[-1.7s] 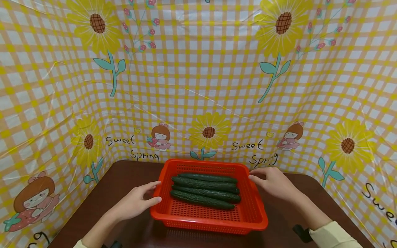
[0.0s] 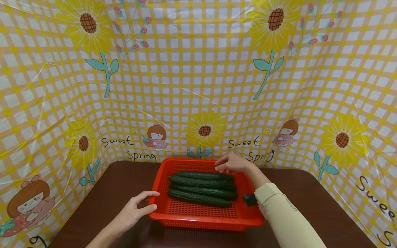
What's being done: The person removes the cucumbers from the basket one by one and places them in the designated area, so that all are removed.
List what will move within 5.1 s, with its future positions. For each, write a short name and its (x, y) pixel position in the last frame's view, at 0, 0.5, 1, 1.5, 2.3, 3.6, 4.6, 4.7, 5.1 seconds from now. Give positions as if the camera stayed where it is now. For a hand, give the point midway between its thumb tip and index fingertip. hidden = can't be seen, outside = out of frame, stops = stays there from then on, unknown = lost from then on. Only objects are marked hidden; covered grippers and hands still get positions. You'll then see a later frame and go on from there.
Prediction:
right hand: (226, 165) (224, 173) (224, 179) (224, 181) (224, 186) stops

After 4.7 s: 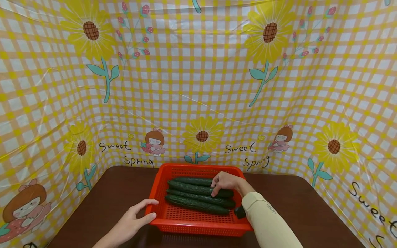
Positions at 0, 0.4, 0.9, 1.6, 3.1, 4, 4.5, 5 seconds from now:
dark green cucumber: (200, 189) (200, 189) (200, 188) (201, 186) (219, 163) (239, 165) (256, 167) (271, 171)
right hand: (225, 190) (223, 190) (223, 189) (224, 187) (240, 167) (258, 170) (274, 172) (286, 175)

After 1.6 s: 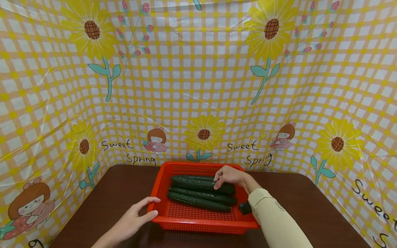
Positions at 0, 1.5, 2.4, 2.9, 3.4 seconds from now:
dark green cucumber: (203, 185) (220, 162) (241, 163) (258, 165) (273, 169)
right hand: (226, 185) (242, 165) (260, 168) (276, 170) (288, 173)

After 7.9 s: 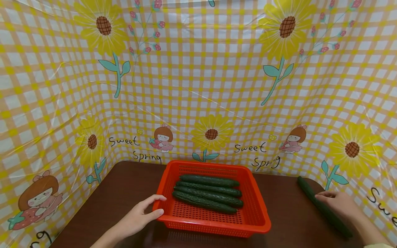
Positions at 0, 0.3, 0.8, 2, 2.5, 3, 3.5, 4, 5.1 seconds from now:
right hand: (322, 193) (314, 185) (300, 174) (268, 163) (257, 163) (245, 165) (236, 166) (231, 170) (229, 179)

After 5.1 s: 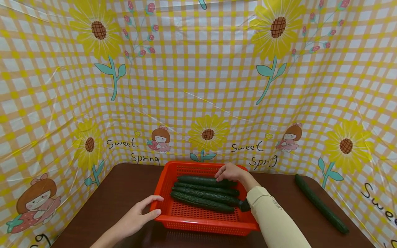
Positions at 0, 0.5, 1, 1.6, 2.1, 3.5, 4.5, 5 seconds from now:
dark green cucumber: (207, 181) (208, 183) (207, 185) (206, 185) (206, 186) (212, 171) (225, 159) (238, 157)
right hand: (226, 178) (226, 179) (226, 184) (226, 185) (226, 186) (233, 171) (241, 162) (252, 161)

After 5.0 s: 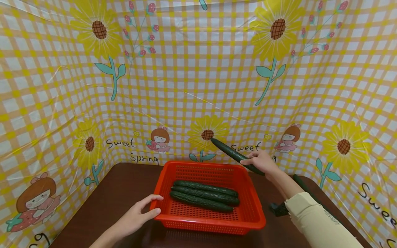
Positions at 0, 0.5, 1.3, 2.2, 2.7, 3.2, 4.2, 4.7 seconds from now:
dark green cucumber: (238, 157) (253, 159) (274, 168) (288, 181) (296, 190) (302, 197) stops
right hand: (252, 161) (265, 163) (287, 172) (298, 184) (306, 193) (311, 200) (312, 201) (312, 196)

